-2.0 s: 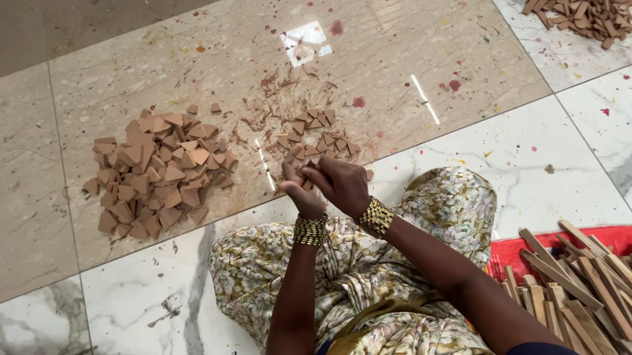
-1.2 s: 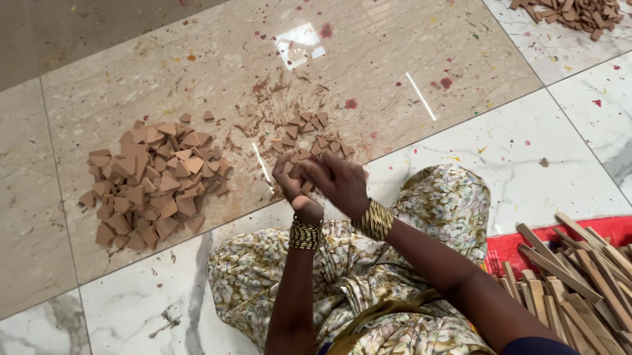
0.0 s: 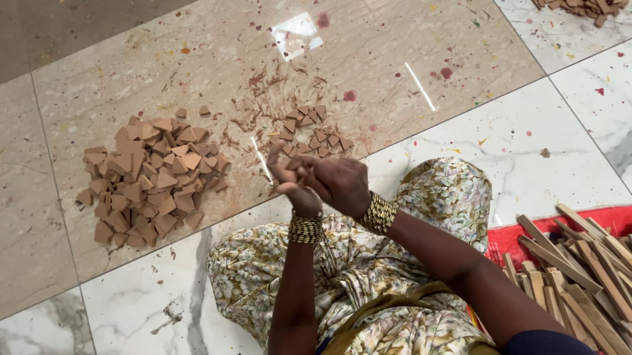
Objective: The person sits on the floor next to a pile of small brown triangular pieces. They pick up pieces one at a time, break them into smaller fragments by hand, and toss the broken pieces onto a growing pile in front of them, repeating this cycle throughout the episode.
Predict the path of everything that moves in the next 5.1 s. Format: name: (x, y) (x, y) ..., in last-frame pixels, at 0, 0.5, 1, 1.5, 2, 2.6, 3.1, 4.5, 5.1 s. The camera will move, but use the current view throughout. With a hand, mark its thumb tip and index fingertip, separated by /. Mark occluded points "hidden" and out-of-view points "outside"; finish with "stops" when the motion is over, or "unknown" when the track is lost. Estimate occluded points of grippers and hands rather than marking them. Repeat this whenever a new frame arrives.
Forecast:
small brown triangular piece: (301, 173) (313, 177) (315, 184) (311, 179) (307, 174) (306, 177) hidden (309, 163) (311, 171)
dark brown sandpaper piece: hidden (330, 158) (320, 159) hidden hidden hidden hidden (314, 143) (315, 140)
left hand: (269, 187)/(277, 140) (324, 198)/(289, 147) (287, 156)/(319, 149) (261, 167)/(289, 141) (283, 155)/(295, 147) (292, 153)/(302, 142) (294, 158)/(307, 143) (289, 162)/(301, 146) (290, 178)/(314, 153)
right hand: (306, 179)/(318, 181) (315, 164)/(320, 160) (315, 167)/(328, 157) (296, 177)/(305, 165) (306, 155)/(313, 152) (299, 161)/(301, 149) (301, 174)/(311, 149) (309, 133)/(311, 141) (311, 147)/(318, 147)

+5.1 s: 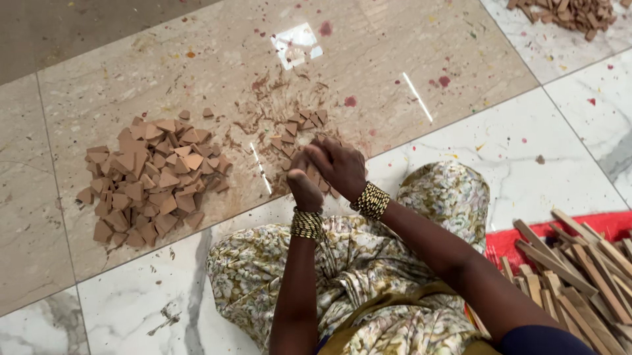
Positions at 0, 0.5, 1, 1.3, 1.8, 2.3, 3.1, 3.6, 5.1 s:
small brown triangular piece: (312, 173) (313, 170) (311, 173) (307, 173) hidden hidden hidden (305, 166) (300, 180)
dark brown sandpaper piece: (317, 143) (318, 141) (312, 147) hidden hidden hidden hidden hidden (317, 162)
left hand: (292, 179)/(315, 156) (294, 173)/(315, 156) (291, 162)/(309, 147) (286, 159)/(308, 142) (284, 160)/(318, 141) (269, 178)/(309, 159) (279, 165)/(315, 154) (270, 161)/(313, 143) (269, 161)/(286, 152)
right hand: (312, 149)/(319, 149) (308, 155)/(325, 159) (304, 153)/(315, 154) (306, 164)/(312, 155) (298, 168)/(311, 167) (303, 169)/(313, 170) (300, 165)/(311, 163) (323, 184)/(345, 181) (310, 169)/(316, 155)

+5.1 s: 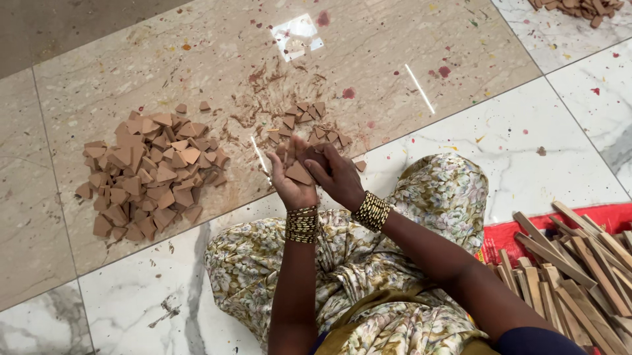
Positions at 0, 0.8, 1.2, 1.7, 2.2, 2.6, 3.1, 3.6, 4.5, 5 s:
small brown triangular piece: (298, 174) (308, 166) hidden hidden hidden (310, 164) (305, 165) (294, 157) (301, 158) (306, 159)
dark brown sandpaper piece: (314, 156) hidden hidden hidden hidden (310, 184) (326, 140) (323, 140) (319, 138) (331, 129)
left hand: (266, 155)/(283, 146) (276, 153)/(301, 132) (277, 155)/(301, 135) (287, 151)/(310, 140) (294, 152)/(308, 153) (292, 149)/(321, 137) (277, 167)/(311, 155) (267, 161)/(304, 143) (300, 149)/(309, 147) (282, 154)/(314, 149)
right hand: (307, 162)/(313, 148) (313, 155)/(312, 146) (303, 163)/(303, 151) (312, 159)/(312, 149) (311, 175)/(306, 158) (315, 187)/(308, 183) (318, 142)/(323, 148) (320, 164)/(332, 164) (310, 145)/(326, 149) (327, 124)/(337, 137)

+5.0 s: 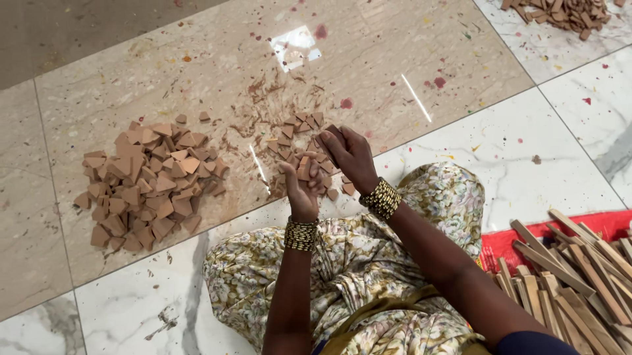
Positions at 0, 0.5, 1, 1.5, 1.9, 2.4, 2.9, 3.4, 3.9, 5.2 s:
small brown triangular piece: (304, 169) (308, 171) (311, 174) (301, 170) (299, 170) (301, 173) (299, 173) (295, 170) (287, 177) (296, 169)
dark brown sandpaper piece: (329, 139) (321, 144) (313, 149) (316, 147) (301, 183) (314, 160) (311, 164) (305, 159) (300, 172) (303, 171)
left hand: (281, 163)/(313, 158) (280, 161)/(293, 156) (288, 162)/(298, 147) (281, 169)/(298, 157) (286, 165)/(307, 150) (284, 168)/(303, 151) (284, 164)/(297, 155) (278, 162)/(298, 145) (284, 169)/(297, 155) (276, 157)/(291, 152)
right hand: (325, 133)/(335, 146) (302, 165)/(315, 161) (307, 155)/(320, 159) (319, 153)/(325, 145) (304, 185)/(305, 176) (320, 158)/(317, 152) (314, 165)/(304, 164) (307, 167)/(304, 156) (318, 183)/(295, 163) (315, 171)/(301, 160)

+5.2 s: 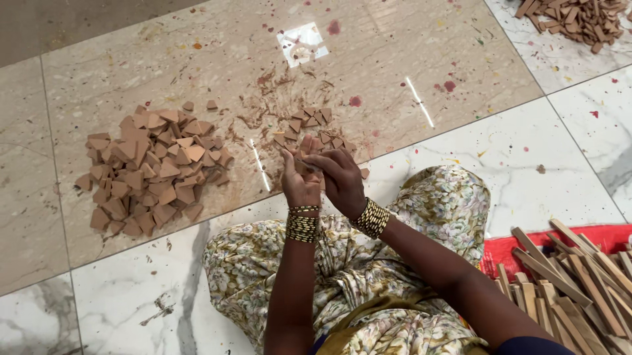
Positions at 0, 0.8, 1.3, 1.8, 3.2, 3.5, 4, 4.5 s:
dark brown sandpaper piece: (310, 166) (301, 178) hidden hidden hidden hidden (317, 143) (316, 155)
left hand: (282, 150)/(298, 146) (266, 157)/(296, 136) (290, 153)/(309, 148) (302, 145)/(310, 154) (300, 143)/(314, 162) (294, 146)/(307, 167) (295, 149)/(310, 138) (288, 154)/(313, 137)
right hand: (322, 166)/(309, 154) (307, 182)/(294, 167) (322, 182)/(312, 177) (316, 139)/(325, 148) (314, 153)/(320, 155) (314, 159)/(322, 162) (314, 147)/(329, 147) (313, 160)/(326, 158)

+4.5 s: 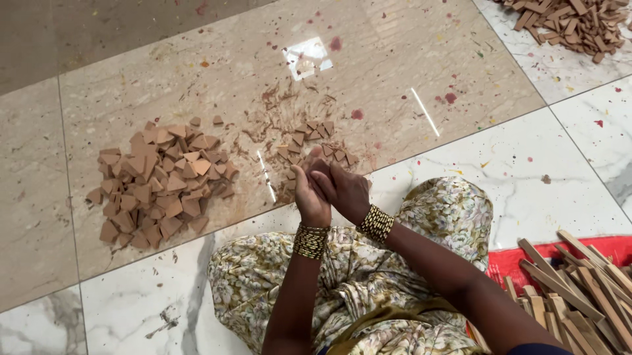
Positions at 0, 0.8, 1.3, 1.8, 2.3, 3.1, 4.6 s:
dark brown sandpaper piece: (319, 168) hidden hidden (339, 151) (324, 159) (315, 163) (305, 144)
left hand: (291, 167)/(316, 150) (287, 166)/(312, 172) (295, 165)/(315, 181) (297, 159)/(318, 166) (328, 165)/(321, 156) (303, 169)/(317, 155) (290, 175)/(306, 172)
right hand: (316, 173)/(329, 171) (313, 176)/(311, 171) (318, 174)/(321, 165) (339, 144)/(342, 148) (323, 161)/(329, 153) (319, 178)/(313, 164) (295, 147)/(297, 138)

